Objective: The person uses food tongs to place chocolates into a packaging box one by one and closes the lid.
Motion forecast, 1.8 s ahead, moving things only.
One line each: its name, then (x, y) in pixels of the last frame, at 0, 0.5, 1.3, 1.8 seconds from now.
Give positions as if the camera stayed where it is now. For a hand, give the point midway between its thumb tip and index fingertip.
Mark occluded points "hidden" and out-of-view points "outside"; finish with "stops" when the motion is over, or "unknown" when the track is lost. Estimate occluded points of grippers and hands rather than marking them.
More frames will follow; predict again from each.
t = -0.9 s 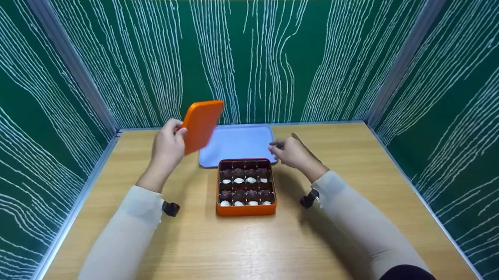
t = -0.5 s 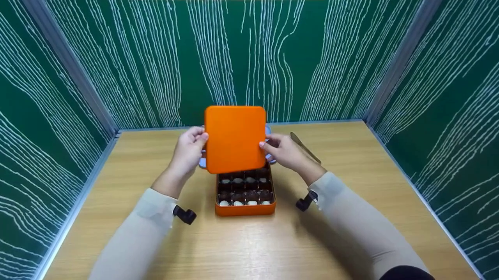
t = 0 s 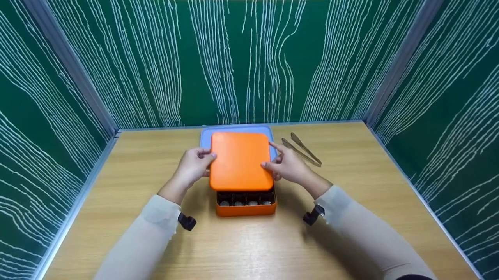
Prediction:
orange square box lid: (241, 161) (244, 178) (245, 182) hidden
left hand: (225, 151) (230, 170) (232, 174) unknown
right hand: (275, 151) (277, 166) (278, 171) unknown

